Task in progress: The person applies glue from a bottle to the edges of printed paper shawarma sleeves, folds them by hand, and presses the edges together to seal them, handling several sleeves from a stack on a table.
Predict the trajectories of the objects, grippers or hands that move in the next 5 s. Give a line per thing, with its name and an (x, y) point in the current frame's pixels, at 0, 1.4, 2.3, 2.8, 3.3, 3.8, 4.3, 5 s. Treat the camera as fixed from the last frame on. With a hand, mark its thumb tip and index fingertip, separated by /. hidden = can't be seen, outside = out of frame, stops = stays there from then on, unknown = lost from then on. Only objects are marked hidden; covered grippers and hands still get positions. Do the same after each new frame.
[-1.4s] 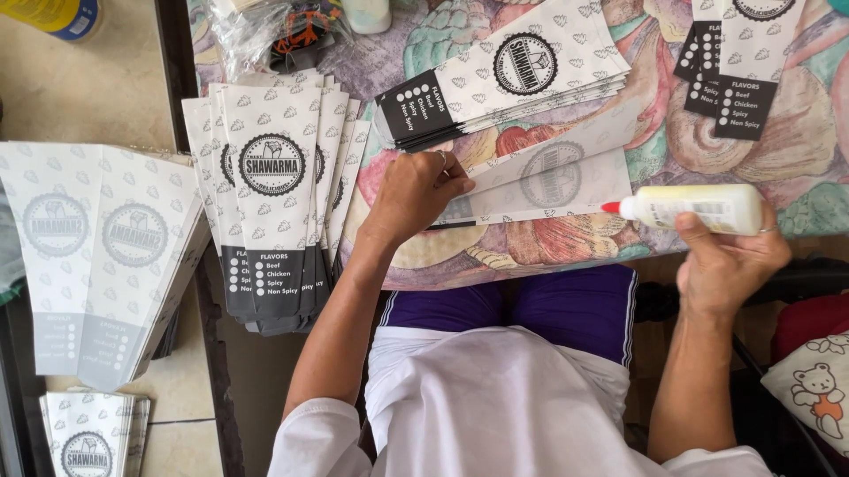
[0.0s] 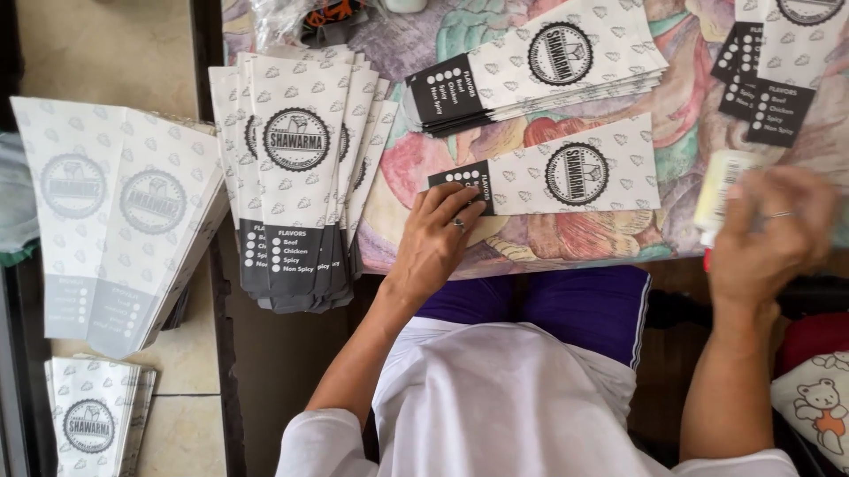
printed paper shawarma sleeve: (547, 178) (549, 178) (547, 177) (551, 175) (548, 175) (549, 177) (544, 180) (541, 199)
left hand: (480, 213)/(482, 202) (463, 221)/(483, 207) (499, 229)/(509, 213) (565, 171)/(555, 178) (446, 204)/(425, 172) (504, 203)/(494, 165) (503, 207)/(510, 168) (528, 264)/(506, 202)
right hand: (741, 181)/(741, 177) (609, 201)/(607, 203) (564, 206)/(575, 176) (571, 209)/(588, 130) (570, 208)/(591, 125) (618, 176)/(632, 108) (582, 174)/(616, 118) (644, 184)/(686, 141)

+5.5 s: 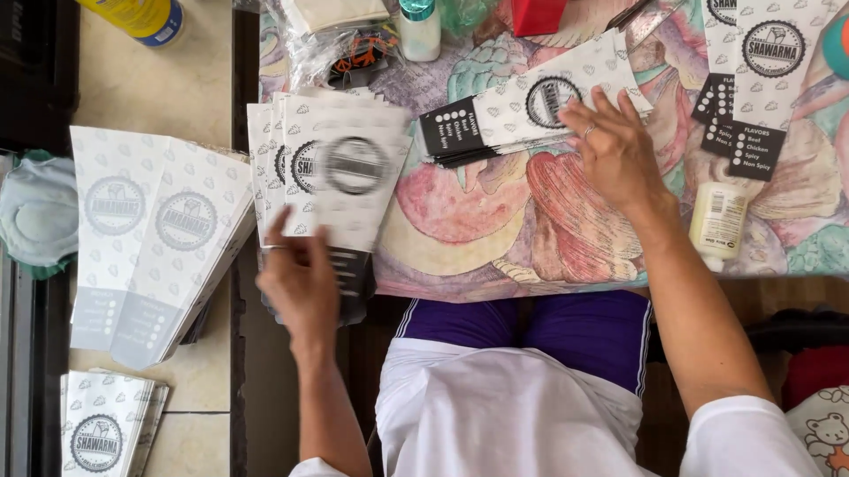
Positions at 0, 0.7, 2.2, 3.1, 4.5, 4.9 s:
glue bottle with red tip: (718, 225) (718, 225) (720, 241) (587, 224) (731, 219) (731, 219)
printed paper shawarma sleeve: (345, 192) (306, 196) stops
printed paper shawarma sleeve: (524, 109) (559, 207) (574, 199) (560, 190) (559, 205) (561, 204)
left hand: (319, 230)/(288, 210) (508, 243)/(509, 218) (499, 208)/(485, 214) (497, 206)/(486, 214) (492, 239)/(503, 236) (493, 240)/(507, 235)
right hand: (572, 137)/(558, 114) (665, 234)/(653, 211) (709, 242)/(752, 244) (589, 234)/(613, 215) (611, 231)/(609, 232) (613, 232)/(610, 232)

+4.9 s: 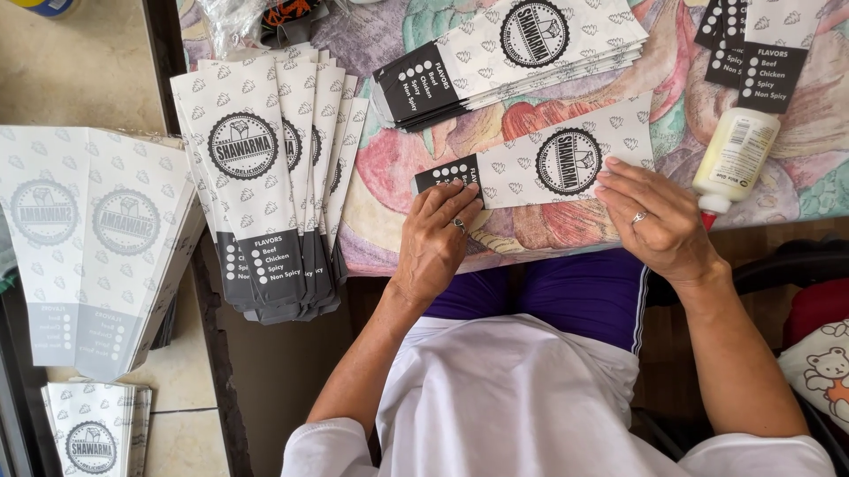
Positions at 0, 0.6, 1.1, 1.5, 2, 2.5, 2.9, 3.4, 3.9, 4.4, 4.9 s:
printed paper shawarma sleeve: (536, 163) (536, 163) (535, 165) (534, 166) (537, 165) (534, 166) (537, 166) (534, 167) (535, 168) (527, 223) (254, 177)
printed paper shawarma sleeve: (503, 45) (503, 45) (503, 45) (503, 45) (503, 45) (503, 45) (503, 45) (503, 45) (503, 45) (503, 45) (520, 84)
left hand: (465, 208)/(480, 201) (476, 214)/(487, 205) (494, 215)/(492, 209) (498, 204)/(487, 214) (535, 191)/(526, 175) (400, 217)/(407, 190) (483, 198)/(468, 161) (482, 202)/(485, 167) (479, 200)/(483, 168) (477, 255)/(486, 263) (234, 225)/(204, 218)
right hand: (599, 188)/(594, 189) (602, 192)/(586, 187) (540, 200)/(563, 204) (537, 200)/(565, 125) (540, 201)/(573, 112) (542, 201)/(575, 111) (580, 166)/(632, 91) (572, 153)/(631, 88) (589, 237)/(648, 161) (618, 121)/(630, 84) (557, 108)/(543, 104)

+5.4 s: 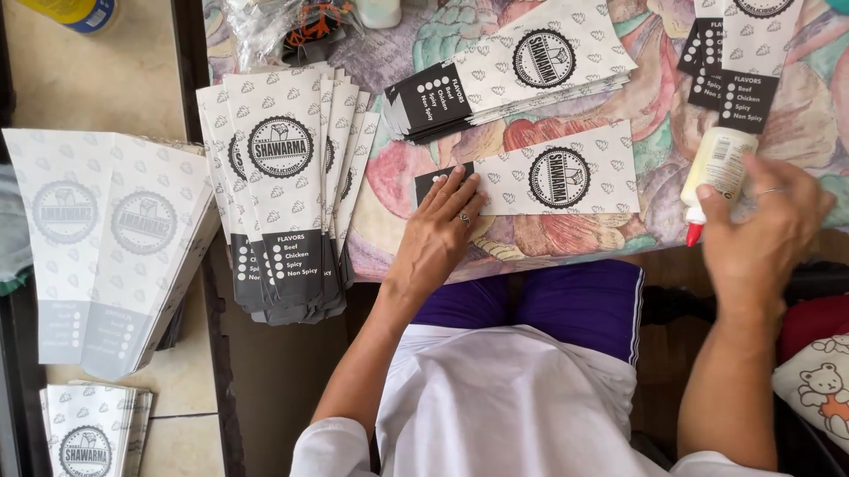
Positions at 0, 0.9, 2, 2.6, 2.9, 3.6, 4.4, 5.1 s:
glue bottle with red tip: (716, 175) (777, 193) (673, 197) (496, 211) (575, 187) (727, 183) stops
printed paper shawarma sleeve: (529, 180) (529, 176) (538, 170) (534, 158) (536, 155) (528, 174) stops
left hand: (487, 217)/(486, 193) (475, 212)/(481, 197) (461, 180)/(457, 186) (458, 174)/(455, 174) (469, 178)/(457, 181) (486, 231)/(494, 212) (493, 230)/(473, 202) (519, 252)/(466, 179)
right hand: (703, 188)/(747, 160) (777, 195)/(829, 170) (666, 199)/(706, 195) (492, 220)/(515, 203) (585, 195)/(612, 173) (515, 227)/(532, 196) (546, 214)/(583, 145) (598, 138)/(644, 86)

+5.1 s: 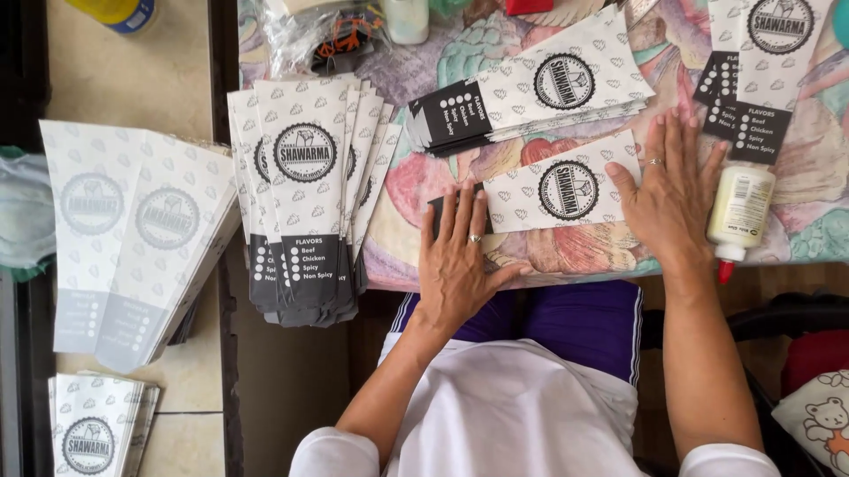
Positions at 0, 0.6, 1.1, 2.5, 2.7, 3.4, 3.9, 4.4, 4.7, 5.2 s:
glue bottle with red tip: (740, 211) (740, 211) (740, 211) (794, 225) (729, 224) (746, 225) (592, 223) (540, 208) (754, 199) (746, 205)
printed paper shawarma sleeve: (537, 193) (544, 216) (328, 190) (312, 192) stops
printed paper shawarma sleeve: (535, 90) (535, 90) (552, 133) (558, 190) (562, 192) (571, 185) (563, 177) (563, 171) (558, 193) (558, 195)
left hand: (531, 267)/(483, 193) (515, 260)/(535, 218) (287, 214)/(260, 194) (495, 207)/(475, 227) (498, 194)/(492, 192) (493, 190)/(482, 192) (487, 186)/(481, 187) (487, 181)/(485, 180) (502, 210)/(502, 203) (508, 222)/(510, 203)
right hand: (613, 161)/(660, 114) (596, 120)/(607, 90) (589, 149)/(583, 145) (796, 228)/outside (725, 229)/(775, 224) (739, 226)/(779, 238) (578, 229)/(615, 219) (541, 211)/(572, 194) (774, 181)/(805, 174) (508, 267)/(533, 211)

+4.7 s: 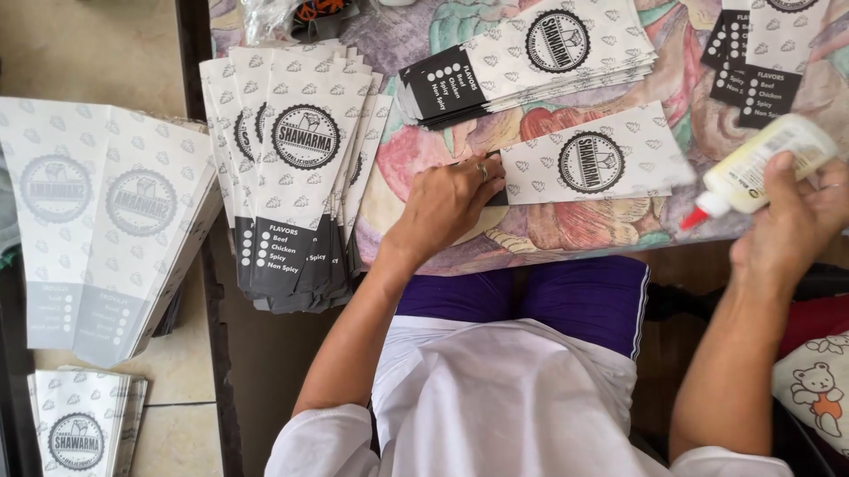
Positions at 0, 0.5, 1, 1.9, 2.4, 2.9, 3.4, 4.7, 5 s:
glue bottle with red tip: (764, 166) (762, 171) (762, 171) (762, 171) (762, 171) (813, 180) (685, 198) (510, 206) (721, 176)
printed paper shawarma sleeve: (558, 166) (557, 168) (553, 167) (283, 165) (347, 163) stops
printed paper shawarma sleeve: (524, 53) (524, 53) (524, 53) (534, 80) (554, 173) (555, 172) (567, 162) (559, 152) (555, 171)
left hand: (501, 185)/(500, 178) (507, 198)/(508, 177) (428, 220)/(434, 165) (258, 202)/(216, 182) (508, 215)/(512, 189) (499, 215)/(505, 195) (493, 175)/(477, 181) (486, 161)/(481, 165) (502, 186)/(491, 189)
right hand: (784, 146)/(815, 138) (509, 245)/(535, 184) (614, 229)/(666, 169) (570, 89)/(551, 92) (668, 181)/(677, 160) (763, 189)/(814, 173) (665, 205)/(699, 199) (495, 221)/(520, 199) (731, 174)/(759, 155)

